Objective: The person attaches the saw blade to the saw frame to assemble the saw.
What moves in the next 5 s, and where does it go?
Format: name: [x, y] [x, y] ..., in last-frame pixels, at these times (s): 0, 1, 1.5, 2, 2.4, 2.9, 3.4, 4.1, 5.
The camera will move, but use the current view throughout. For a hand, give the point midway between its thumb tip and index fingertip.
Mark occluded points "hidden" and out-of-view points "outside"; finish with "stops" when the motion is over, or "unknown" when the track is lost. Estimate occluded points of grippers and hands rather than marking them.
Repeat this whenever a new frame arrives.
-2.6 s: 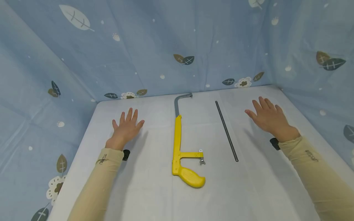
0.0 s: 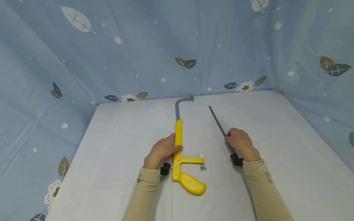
thin dark saw blade: [224, 133] [211, 121] [200, 122] [198, 124] stops
right hand: [228, 140] [211, 123] [200, 122] [198, 126] stops

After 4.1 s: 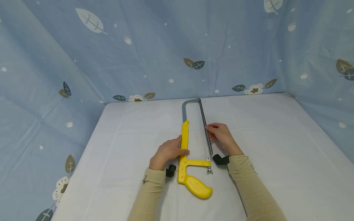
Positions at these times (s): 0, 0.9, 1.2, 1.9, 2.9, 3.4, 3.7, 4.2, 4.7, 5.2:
right hand: [205, 128] [206, 128] [205, 130] [205, 131] [211, 149] [212, 175] [211, 179] stops

